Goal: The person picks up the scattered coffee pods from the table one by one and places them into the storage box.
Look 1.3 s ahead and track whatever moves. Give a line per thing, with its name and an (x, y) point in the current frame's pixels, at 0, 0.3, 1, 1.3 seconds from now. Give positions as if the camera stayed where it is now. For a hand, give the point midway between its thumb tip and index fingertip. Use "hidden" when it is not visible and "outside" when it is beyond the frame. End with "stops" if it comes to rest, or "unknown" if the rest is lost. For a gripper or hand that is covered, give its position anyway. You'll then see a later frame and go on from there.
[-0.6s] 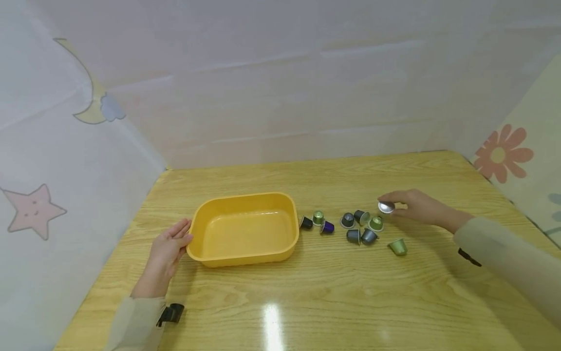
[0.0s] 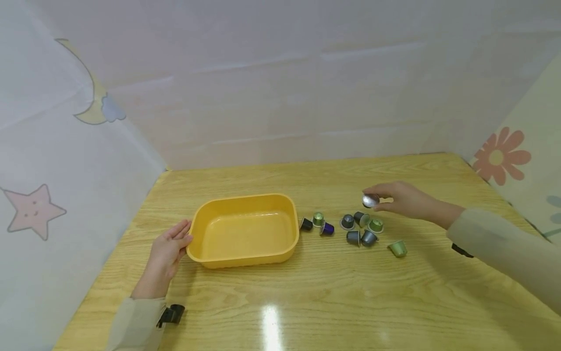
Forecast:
dark coffee pod with silver foil lid: (371, 201) (362, 196) (343, 189) (332, 190)
right hand: (375, 202) (368, 198) (348, 190) (337, 190)

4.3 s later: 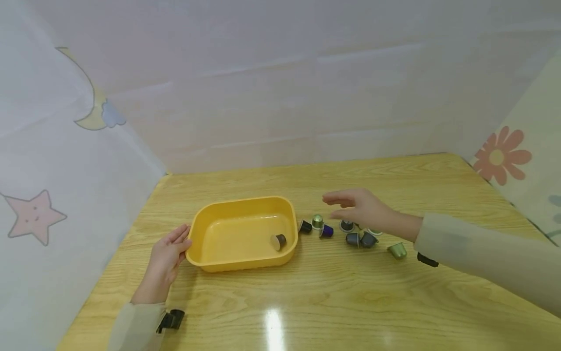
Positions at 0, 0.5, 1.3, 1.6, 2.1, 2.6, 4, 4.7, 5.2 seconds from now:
green coffee pod: (397, 251) (397, 251) (397, 251) (397, 251) (397, 251) (397, 251) (394, 241) (377, 228) (369, 217)
right hand: (332, 206) (356, 209) (382, 217) (391, 225) (400, 240) (401, 246) (396, 243) (381, 231) (371, 220)

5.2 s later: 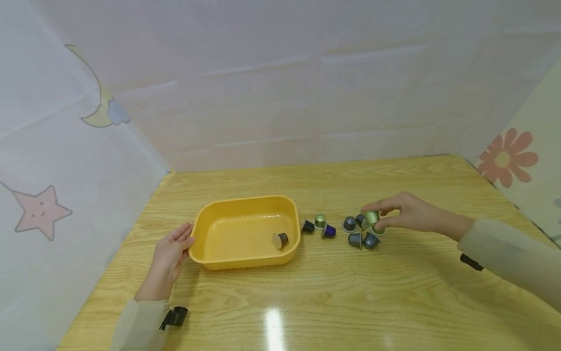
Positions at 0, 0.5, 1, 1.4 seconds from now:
green coffee pod: (372, 217) (355, 211) (337, 208) (326, 210)
right hand: (374, 221) (357, 214) (340, 211) (328, 213)

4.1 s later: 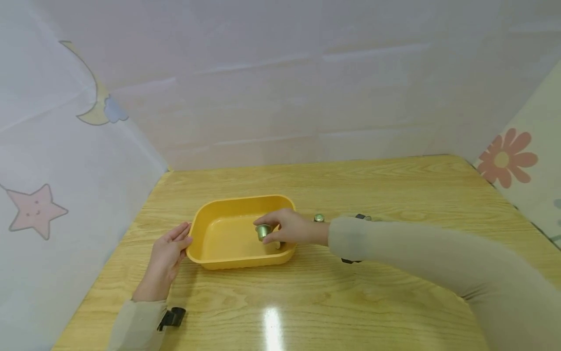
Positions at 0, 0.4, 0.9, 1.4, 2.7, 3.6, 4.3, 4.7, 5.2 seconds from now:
green coffee pod: (263, 231) (259, 231) (255, 253) stops
right hand: (263, 234) (259, 233) (279, 226) (313, 214) (353, 204) (363, 214) (362, 221) (361, 223) (360, 214)

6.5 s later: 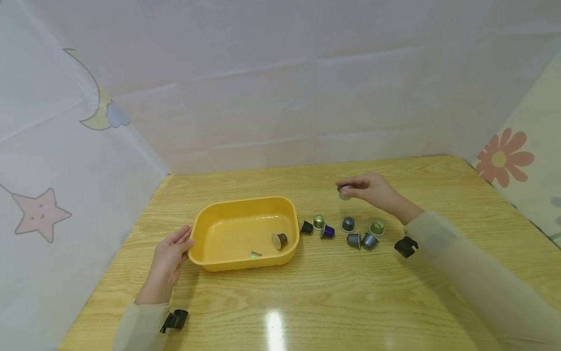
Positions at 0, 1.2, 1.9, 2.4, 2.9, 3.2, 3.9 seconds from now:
dark gray coffee pod: (345, 192) (304, 191) (287, 201) (268, 203) (256, 212) (256, 217) (253, 233)
right hand: (346, 188) (305, 188) (285, 200) (267, 202) (254, 211) (253, 218) (269, 213)

